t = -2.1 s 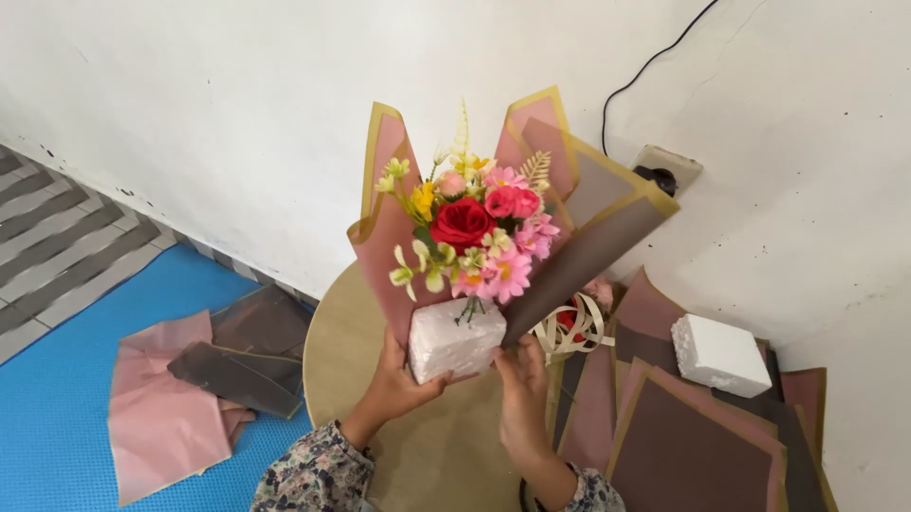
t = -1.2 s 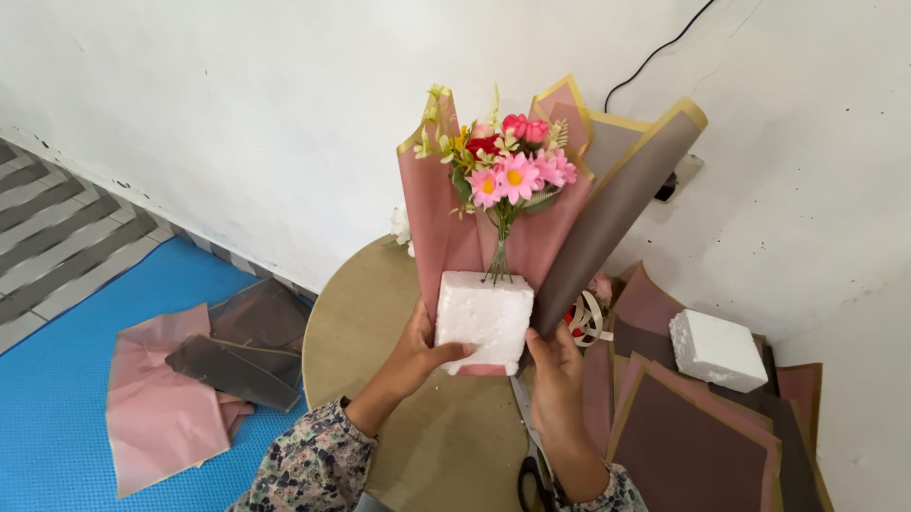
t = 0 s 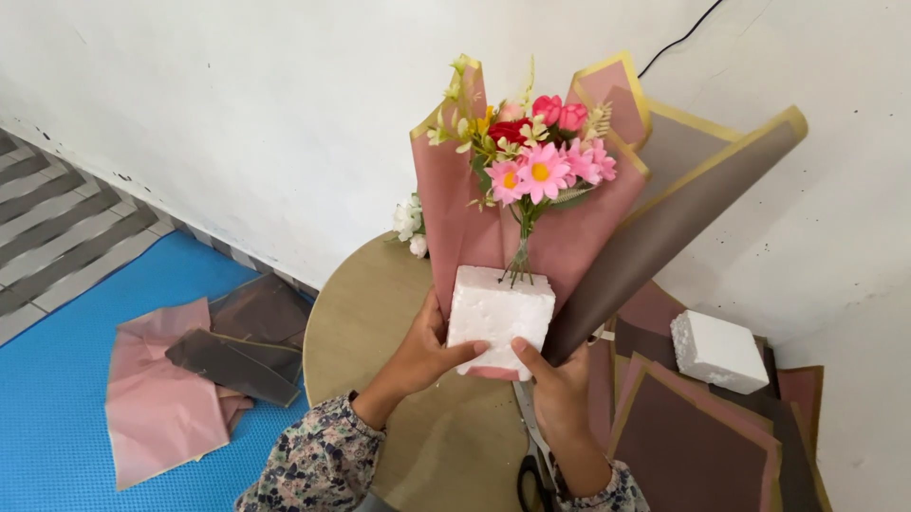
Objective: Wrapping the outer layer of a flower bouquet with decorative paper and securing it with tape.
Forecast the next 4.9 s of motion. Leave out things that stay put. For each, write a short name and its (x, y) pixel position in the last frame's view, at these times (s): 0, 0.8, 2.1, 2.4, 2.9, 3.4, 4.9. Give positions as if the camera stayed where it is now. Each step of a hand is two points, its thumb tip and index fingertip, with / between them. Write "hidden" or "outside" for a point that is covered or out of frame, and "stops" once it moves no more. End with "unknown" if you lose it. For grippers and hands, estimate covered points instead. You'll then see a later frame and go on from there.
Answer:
flower bouquet with foam base and pink wrap: (522, 220) (549, 212) (682, 465) (718, 434) stops
folded gray-brown wrapping paper with gold edge: (666, 213) (736, 214) (787, 331) (565, 340) (413, 362) (403, 351) (409, 356)
left hand: (485, 343)/(467, 280) (375, 280)/(417, 289) (706, 469)/(692, 454) (549, 358)/(526, 304) (388, 370)/(385, 330) (431, 399)/(438, 354) (446, 421)/(436, 353)
right hand: (517, 339)/(533, 306) (527, 343)/(567, 298) (791, 396)/(779, 387) (577, 377)/(625, 375) (451, 396)/(467, 359) (456, 420)/(450, 394) (491, 393)/(481, 375)

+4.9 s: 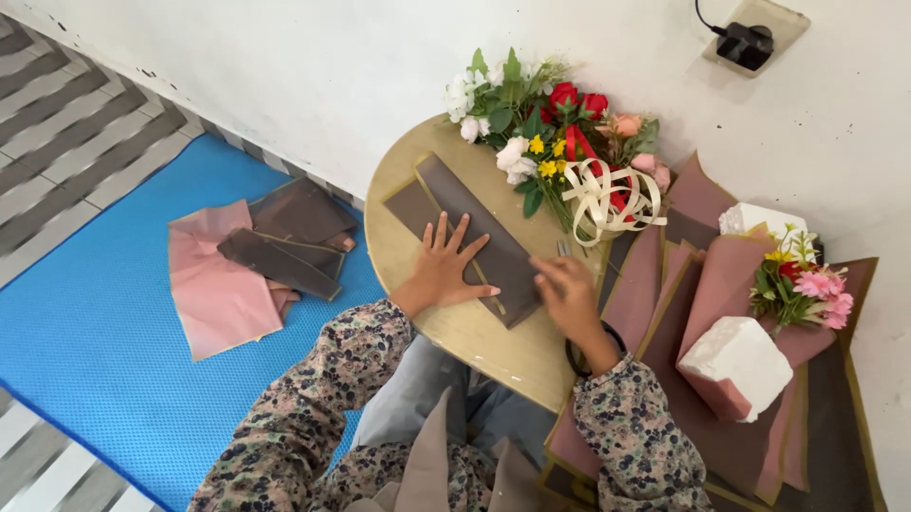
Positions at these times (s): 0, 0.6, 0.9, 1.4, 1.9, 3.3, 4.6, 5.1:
small piece of clear tape: hidden hidden hidden hidden hidden hidden (502, 220) (489, 235)
left hand: (499, 296)/(486, 239) (498, 272)/(481, 225) (497, 279)/(484, 238) (502, 282)/(481, 243) (503, 298)/(482, 245) (505, 291)/(486, 239) (503, 295)/(483, 242) (476, 231)/(484, 214)
right hand: (540, 275)/(532, 259) (507, 287)/(496, 268) (512, 287)/(499, 276) (511, 294)/(505, 279) (527, 321)/(525, 318) (544, 394)/(527, 398) (512, 218)/(502, 224) (502, 232)/(495, 241)

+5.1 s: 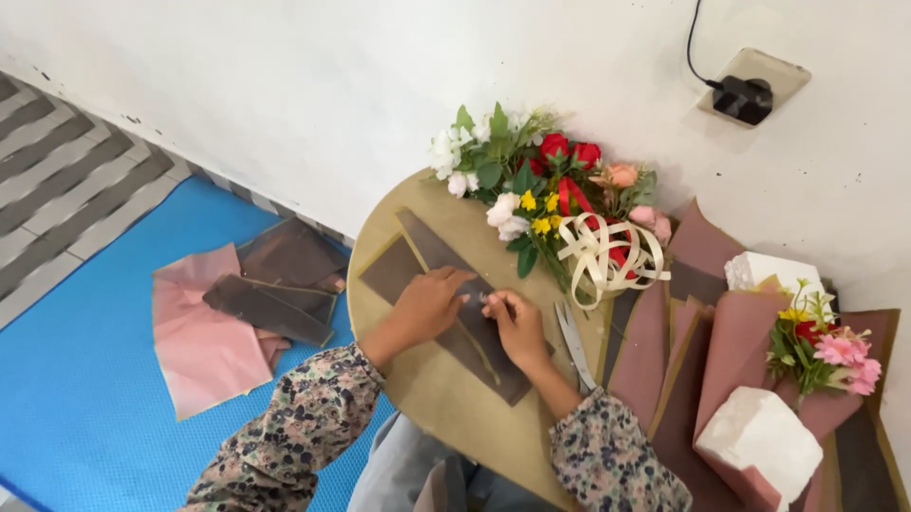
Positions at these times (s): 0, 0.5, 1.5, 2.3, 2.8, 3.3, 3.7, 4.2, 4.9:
small piece of clear tape: (481, 297) (484, 298) (481, 292) (477, 300) (489, 291) (495, 311) (497, 332) (510, 374) (510, 378)
left hand: (467, 297)/(474, 276) (477, 302)/(483, 291) (476, 288)/(475, 277) (483, 308)/(472, 292) (476, 324)/(469, 278) (484, 335)/(477, 301) (499, 375)/(482, 300) stops
right hand: (495, 295)/(487, 303) (493, 295)/(484, 303) (487, 294)/(484, 296) (483, 306)/(478, 297) (501, 289)/(495, 280) (491, 358)/(497, 298) (510, 359)/(506, 312) (510, 365)/(501, 345) (512, 373)/(502, 349)

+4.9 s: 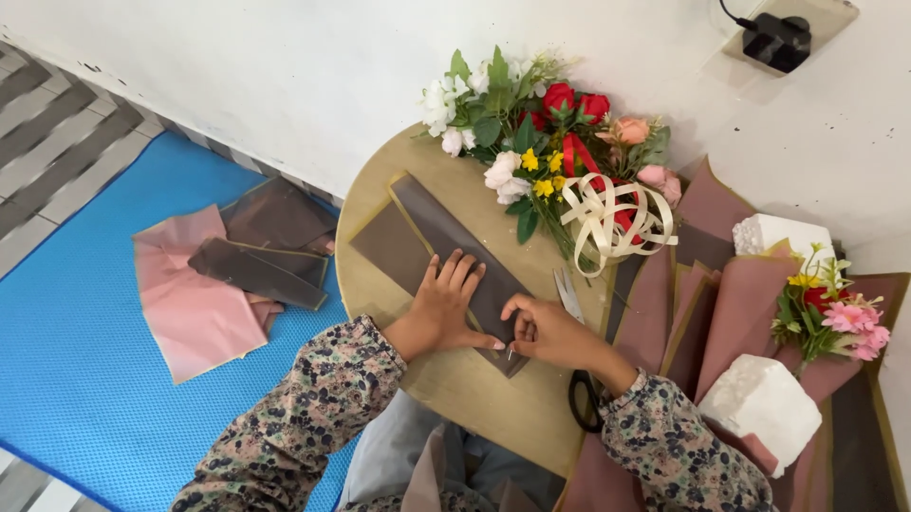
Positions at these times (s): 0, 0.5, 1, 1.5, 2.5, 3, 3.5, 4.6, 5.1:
right hand: (512, 347)/(502, 321) (521, 336)/(517, 334) (524, 335)/(514, 331) (519, 343)/(516, 337) (507, 359)/(509, 346) (506, 359)/(510, 346) (512, 364)/(510, 351) (511, 347)/(509, 337) (505, 349)/(505, 346)

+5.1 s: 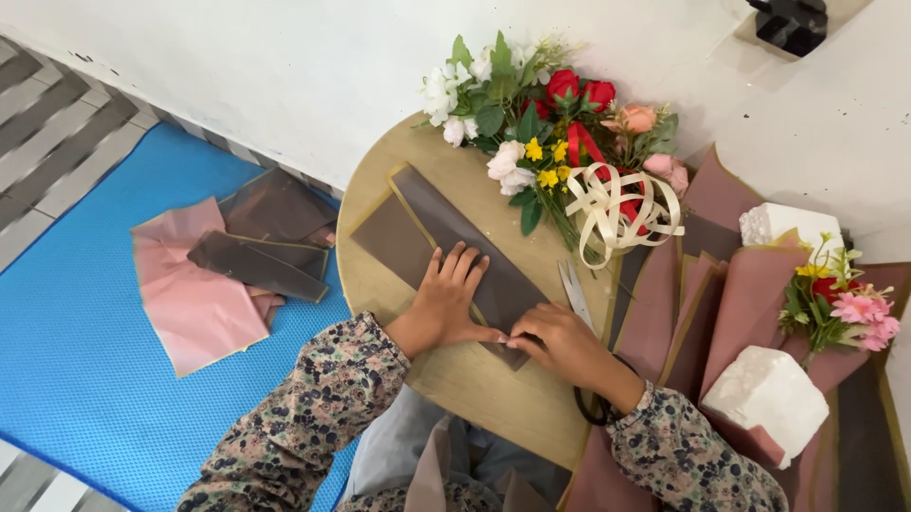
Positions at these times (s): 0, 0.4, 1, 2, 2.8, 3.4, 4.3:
folded gray-brown wrapping paper with gold edge: (444, 260) (444, 260) (446, 261) (449, 257) (445, 267) (445, 273) (452, 277)
left hand: (505, 343)/(485, 261) (504, 342)/(485, 262) (505, 341)/(486, 262) (501, 344)/(495, 252) (461, 276)/(452, 226) (460, 286)/(448, 230) (471, 317)/(464, 240)
right hand: (510, 344)/(509, 341) (509, 351)/(512, 346) (513, 344)/(511, 335) (511, 322)/(519, 308) (506, 330)/(505, 323) (535, 333)/(508, 329) (536, 360)/(520, 344)

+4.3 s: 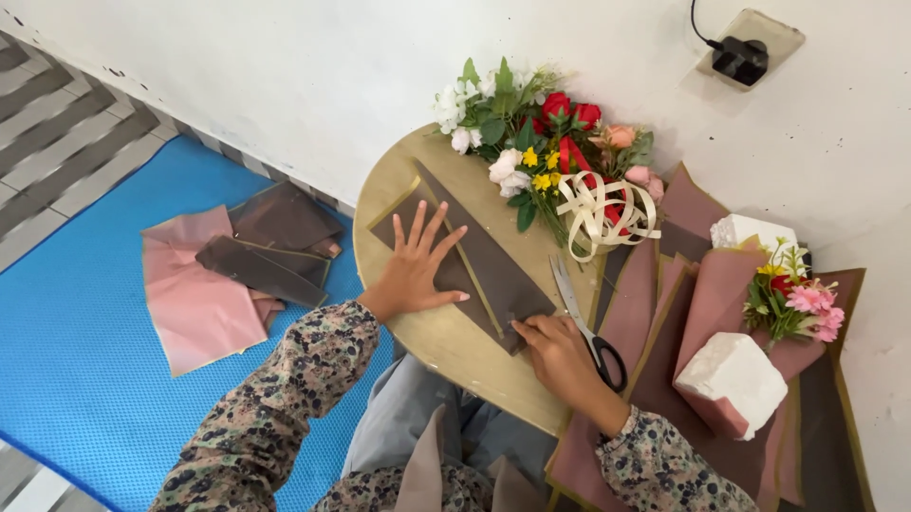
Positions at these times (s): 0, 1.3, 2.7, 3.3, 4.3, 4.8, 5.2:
small piece of clear tape: (512, 327) (512, 323) (508, 316) (513, 326) (507, 331) (530, 280) (494, 270)
left hand: (470, 298)/(467, 228) (468, 300)/(459, 220) (461, 259)/(465, 265) (506, 342)/(512, 324) (494, 352)/(491, 331) (497, 276)/(496, 240) (477, 283)/(478, 255)
right hand: (528, 343)/(513, 328) (525, 366)/(512, 326) (512, 326)/(519, 316) (506, 338)/(513, 339) (515, 329)/(511, 327) (542, 267)/(557, 254) (492, 269)/(521, 232)

